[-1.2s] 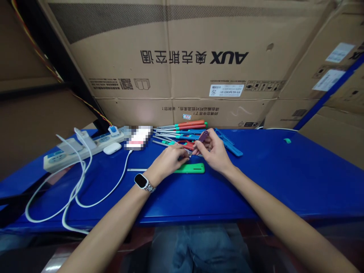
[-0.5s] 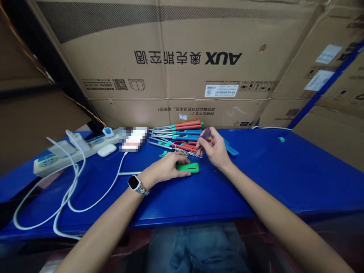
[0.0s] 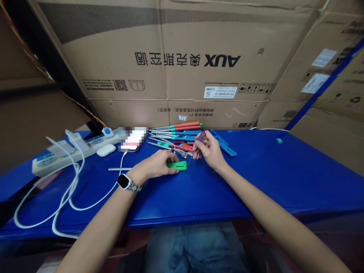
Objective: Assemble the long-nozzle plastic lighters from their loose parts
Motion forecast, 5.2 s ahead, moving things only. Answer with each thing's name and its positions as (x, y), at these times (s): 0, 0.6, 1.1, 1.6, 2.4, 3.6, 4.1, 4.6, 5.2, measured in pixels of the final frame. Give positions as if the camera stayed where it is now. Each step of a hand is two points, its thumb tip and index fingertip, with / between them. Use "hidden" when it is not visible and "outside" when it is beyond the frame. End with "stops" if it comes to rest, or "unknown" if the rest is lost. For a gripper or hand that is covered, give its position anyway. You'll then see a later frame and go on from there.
screwdriver with translucent purple handle: (198, 144) (223, 152) (219, 148) (197, 136) (200, 141) (196, 145) (196, 145) (195, 145) (191, 148)
left hand: (179, 171)/(179, 165) (208, 176)/(208, 168) (211, 172)/(208, 168) (191, 154)/(189, 157) (189, 156)/(189, 158) (182, 162)/(188, 159) (182, 162)/(190, 158) (186, 169)/(185, 159) (185, 169)/(183, 165)
right hand: (194, 140)/(198, 139) (219, 149)/(222, 150) (216, 143)/(219, 145) (196, 131)/(201, 132) (198, 137)/(202, 136) (193, 143)/(196, 139) (194, 141)/(197, 139) (193, 142)/(197, 141) (188, 146)/(192, 145)

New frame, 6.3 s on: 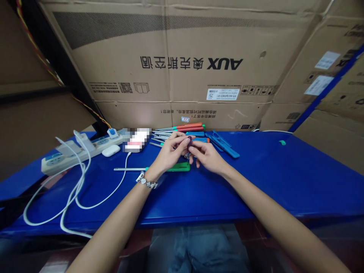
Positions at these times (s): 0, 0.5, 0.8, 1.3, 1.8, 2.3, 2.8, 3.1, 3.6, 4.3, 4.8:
green long-nozzle lighter: (172, 168) (172, 168) (172, 168) (172, 168) (172, 168) (172, 166) (171, 167) (173, 168) (172, 167) (186, 133) (185, 134)
screwdriver with translucent purple handle: (188, 148) (188, 149) (187, 149) (188, 149) (188, 148) (192, 147) (199, 145) (201, 165) (202, 174) stops
left hand: (191, 139)/(194, 142) (191, 137)/(194, 142) (196, 138)/(192, 137) (195, 139)/(195, 136) (185, 139)/(192, 139) (187, 169)/(190, 166) (186, 169)/(190, 167) (185, 171)/(188, 160) (172, 170)/(174, 165) (187, 135)/(190, 132) (182, 135)/(186, 131)
right hand: (186, 148)/(184, 150) (185, 150)/(187, 150) (183, 151)/(193, 152) (182, 151)/(187, 152) (185, 151)/(191, 153) (186, 147)/(198, 149) (192, 144)/(204, 147) (194, 159)/(203, 163) (192, 170)/(198, 166) (195, 138)/(195, 132) (196, 137)/(195, 130)

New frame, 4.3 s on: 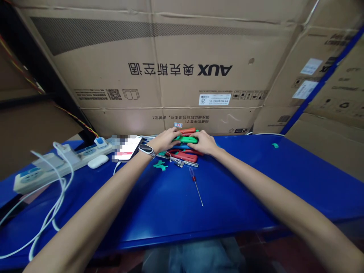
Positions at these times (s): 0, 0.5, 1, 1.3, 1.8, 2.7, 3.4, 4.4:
blue lighter shell half: (222, 156) (222, 156) (222, 156) (222, 156) (222, 151) (174, 176) (177, 184) (177, 184)
blue lighter shell half: hidden hidden hidden hidden (220, 148) (175, 174) (170, 169) (182, 152)
left hand: (180, 142)/(183, 138) (175, 142)/(179, 137) (166, 162)/(168, 162) (167, 160)/(169, 161) (209, 149)/(212, 146) (170, 179)/(170, 173) (162, 161)/(163, 161) (165, 177)/(162, 179)
right hand: (189, 145)/(189, 139) (190, 143)/(189, 136) (185, 162)/(185, 159) (189, 162)/(189, 159) (219, 156)/(220, 149) (176, 181)/(173, 173) (181, 164)/(180, 161) (189, 150)/(188, 152)

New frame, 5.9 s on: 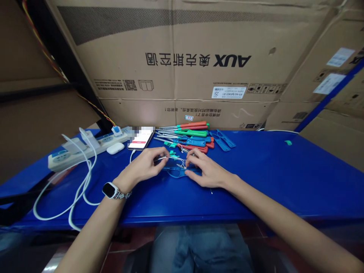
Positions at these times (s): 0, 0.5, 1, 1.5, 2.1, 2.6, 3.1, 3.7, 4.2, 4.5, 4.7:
metal lighter nozzle with wired mechanism: (175, 160) (175, 165) (179, 168) stops
left hand: (167, 159)/(168, 160) (175, 169)/(177, 165) (181, 172)/(182, 175) (180, 172)/(182, 175) (180, 174)/(180, 179) (179, 178)/(179, 181) (183, 180)/(180, 179) (183, 180)/(180, 179) (183, 178)/(181, 175) (182, 178)/(185, 169) (182, 174)/(185, 166)

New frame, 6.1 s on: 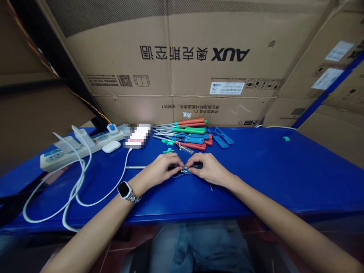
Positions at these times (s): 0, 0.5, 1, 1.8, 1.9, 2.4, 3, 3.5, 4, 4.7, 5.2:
left hand: (184, 168)/(185, 170) (180, 171)/(183, 169) (180, 172)/(184, 167) (181, 172)/(182, 169) (180, 172)/(182, 169) (180, 171)/(179, 170) (187, 174)/(189, 168) (187, 175)/(187, 168) (171, 167)/(173, 169) (169, 168)/(171, 171) (174, 165)/(174, 169)
right hand: (190, 169)/(186, 169) (190, 169)/(187, 168) (190, 167)/(187, 167) (192, 169)/(189, 168) (192, 169)/(189, 168) (192, 168)/(189, 169) (197, 167)/(192, 168) (191, 167)/(188, 165) (179, 167)/(178, 169) (184, 166)/(179, 164) (185, 166)/(181, 164)

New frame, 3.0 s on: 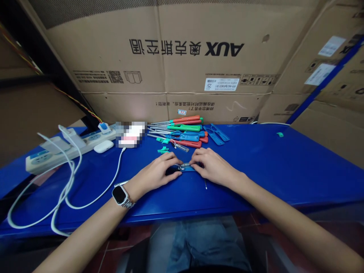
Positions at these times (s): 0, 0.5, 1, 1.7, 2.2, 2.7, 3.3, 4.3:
blue lighter shell half: (184, 168) (178, 169) stops
metal lighter nozzle with wired mechanism: (178, 167) (176, 166) (168, 166) (170, 166) (172, 165) (171, 166) (167, 166) (173, 165)
left hand: (182, 172)/(184, 166) (182, 173)/(182, 166) (166, 166)/(167, 167) (164, 167)/(166, 170) (169, 164)/(168, 168) (168, 166)/(169, 167) (160, 167)/(161, 167) (172, 164)/(173, 160)
right hand: (192, 165)/(187, 166) (185, 165)/(183, 163) (174, 165)/(173, 168) (179, 165)/(174, 163) (180, 164)/(176, 162) (180, 165)/(178, 166) stops

